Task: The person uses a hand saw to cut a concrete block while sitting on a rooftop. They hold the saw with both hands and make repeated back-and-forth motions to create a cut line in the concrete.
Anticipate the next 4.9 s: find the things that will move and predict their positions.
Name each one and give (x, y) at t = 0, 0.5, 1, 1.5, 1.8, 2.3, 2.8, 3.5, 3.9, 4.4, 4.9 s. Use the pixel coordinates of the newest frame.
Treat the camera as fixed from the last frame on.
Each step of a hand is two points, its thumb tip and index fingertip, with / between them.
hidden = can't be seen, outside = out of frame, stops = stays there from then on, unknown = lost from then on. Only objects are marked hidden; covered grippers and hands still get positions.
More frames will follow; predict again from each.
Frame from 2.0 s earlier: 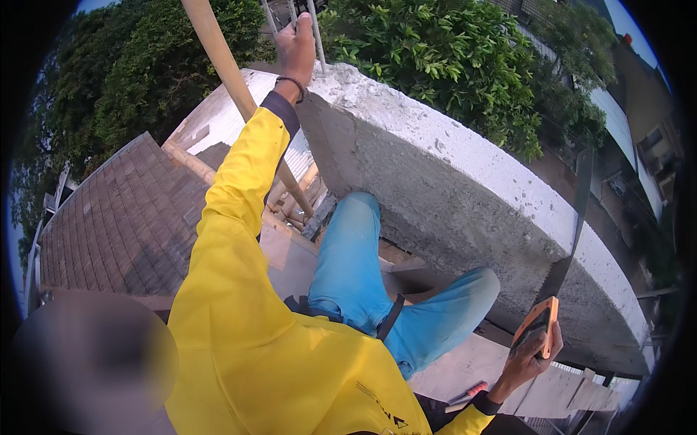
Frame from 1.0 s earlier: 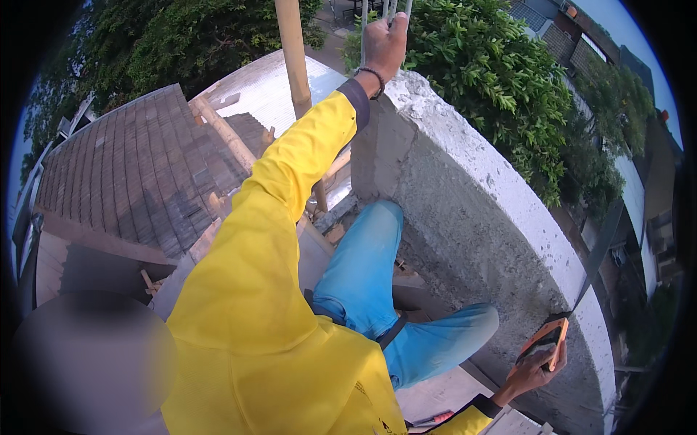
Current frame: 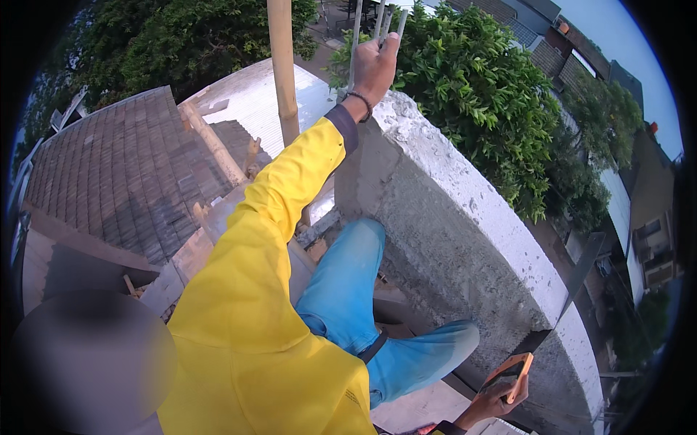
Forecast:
hand saw with orange handle: (537, 339) (542, 334) (544, 332) (538, 336) (501, 382) (511, 368) (531, 342) (499, 382) (528, 341) (536, 333) (538, 331)
left hand: (394, 35)/(388, 61) (396, 35)/(390, 58) (394, 33)/(389, 56) (381, 27)/(372, 43) (370, 24)/(368, 35) (371, 24)/(369, 37) (376, 26)/(372, 39) (366, 22)/(364, 31) (371, 22)/(366, 32) (376, 26)/(371, 40) (376, 27)/(371, 42)
right hand: (519, 377)/(528, 370) (542, 365)/(539, 365) (542, 360)/(537, 362) (529, 369)/(525, 372) (467, 434)/outside (476, 422)/(472, 422) (509, 388)/(507, 387) outside (497, 390)/(496, 390) (521, 369)/(517, 368) (524, 360)/(520, 360)

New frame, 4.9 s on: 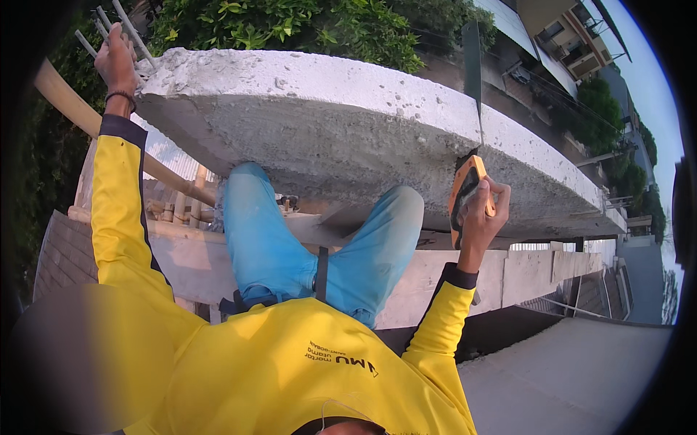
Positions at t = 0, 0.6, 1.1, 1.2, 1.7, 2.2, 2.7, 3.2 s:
hand saw with orange handle: (469, 156) (468, 157) (468, 155) (466, 161) (469, 156) (465, 160) (457, 178) (462, 161)
right hand: (476, 192)/(472, 195) (474, 197)/(472, 198) (477, 192)/(474, 193) (475, 214)/(473, 214) (481, 196)/(478, 197) (480, 197)/(476, 197) (468, 229)/(465, 229) (473, 199)/(471, 192)

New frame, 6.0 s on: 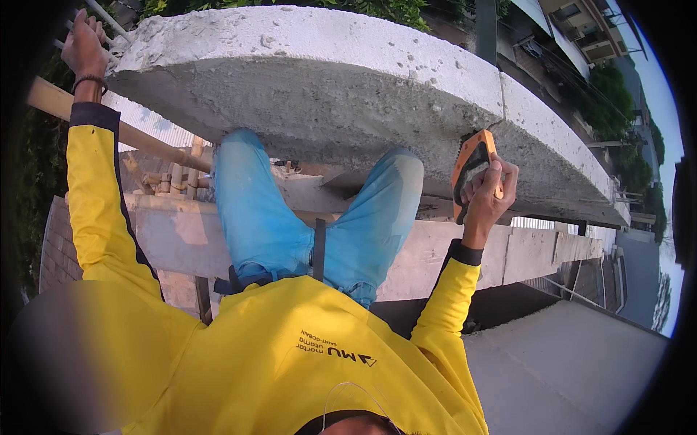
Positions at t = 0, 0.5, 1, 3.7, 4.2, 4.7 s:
hand saw with orange handle: (476, 133) (468, 153) (461, 196) (460, 228) (457, 216) (444, 238)
right hand: (489, 175)/(483, 172) (473, 211)/(469, 209) (467, 261)/(462, 255) (462, 299)/(457, 293) (459, 283)/(454, 279) (429, 328)/(427, 322)

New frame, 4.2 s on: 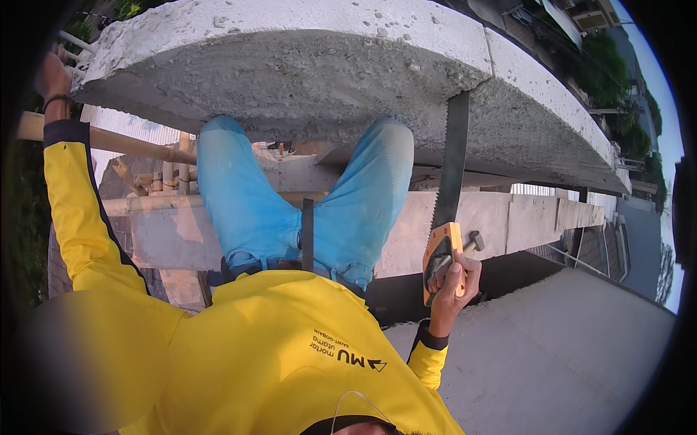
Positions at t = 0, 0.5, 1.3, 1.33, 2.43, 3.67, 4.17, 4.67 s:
hand saw with orange handle: (451, 185) (439, 209) (448, 144) (452, 123) (449, 126) (448, 113) (450, 114) (448, 155)
right hand: (457, 257)/(453, 253) (429, 305)/(427, 299) (450, 244)/(445, 240) (451, 222)/(448, 216) (458, 200)/(452, 197) (451, 173)/(449, 169) (460, 171)/(456, 168) (457, 217)/(450, 215)

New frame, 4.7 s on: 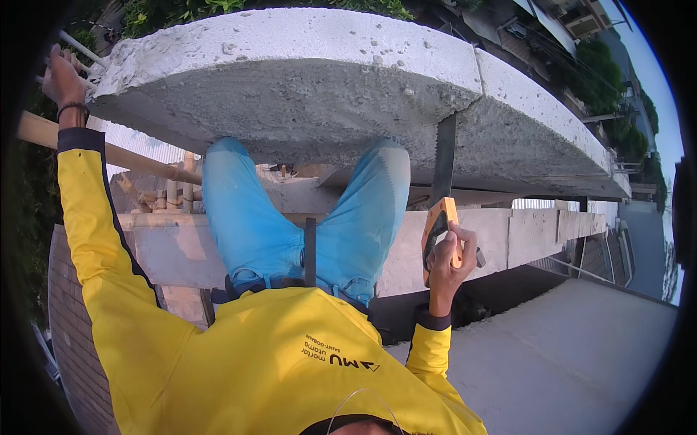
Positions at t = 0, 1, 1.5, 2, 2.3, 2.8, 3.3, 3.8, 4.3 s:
hand saw with orange handle: (443, 174) (438, 204) (438, 188) (441, 140) (439, 151) (446, 131) (474, 158) (472, 145) (474, 148)
right hand: (454, 232)/(448, 231) (440, 282)/(437, 274) (442, 257)/(438, 252) (450, 211)/(446, 207) (444, 222)/(439, 219) (437, 182)/(438, 179) (469, 278)/(457, 257) (477, 248)/(456, 229) (478, 255)/(457, 234)

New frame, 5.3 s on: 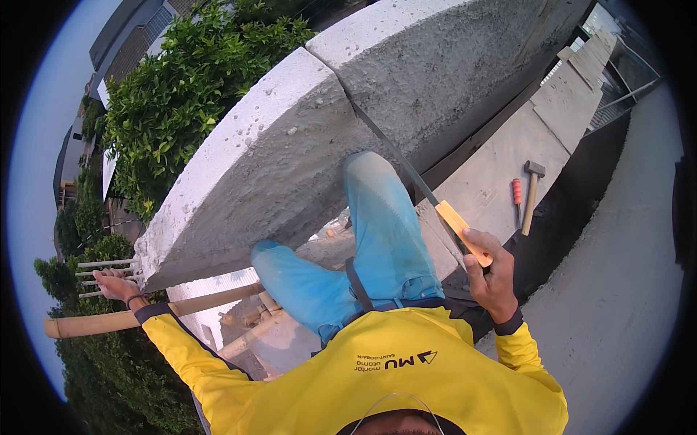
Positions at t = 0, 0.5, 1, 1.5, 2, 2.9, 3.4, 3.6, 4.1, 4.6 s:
hand saw with orange handle: (412, 174) (370, 122) (362, 116) (359, 114) (383, 136) (365, 120) (387, 143) (381, 118) (376, 114) (368, 118)
left hand: (94, 269)/(104, 275) (92, 269)/(104, 274) (94, 270)/(106, 276) (101, 264)/(106, 287) (321, 102)/(275, 58) (325, 103)/(276, 64) (332, 100)/(283, 69) stops
right hand: (463, 259)/(470, 234) (407, 178)/(412, 164) (402, 168)/(405, 156) (396, 149)/(400, 136) (434, 185)/(435, 174) (412, 157)/(414, 150) (436, 187)/(439, 177) (428, 150)/(429, 144) (423, 136)/(423, 132) (417, 141)/(418, 140)

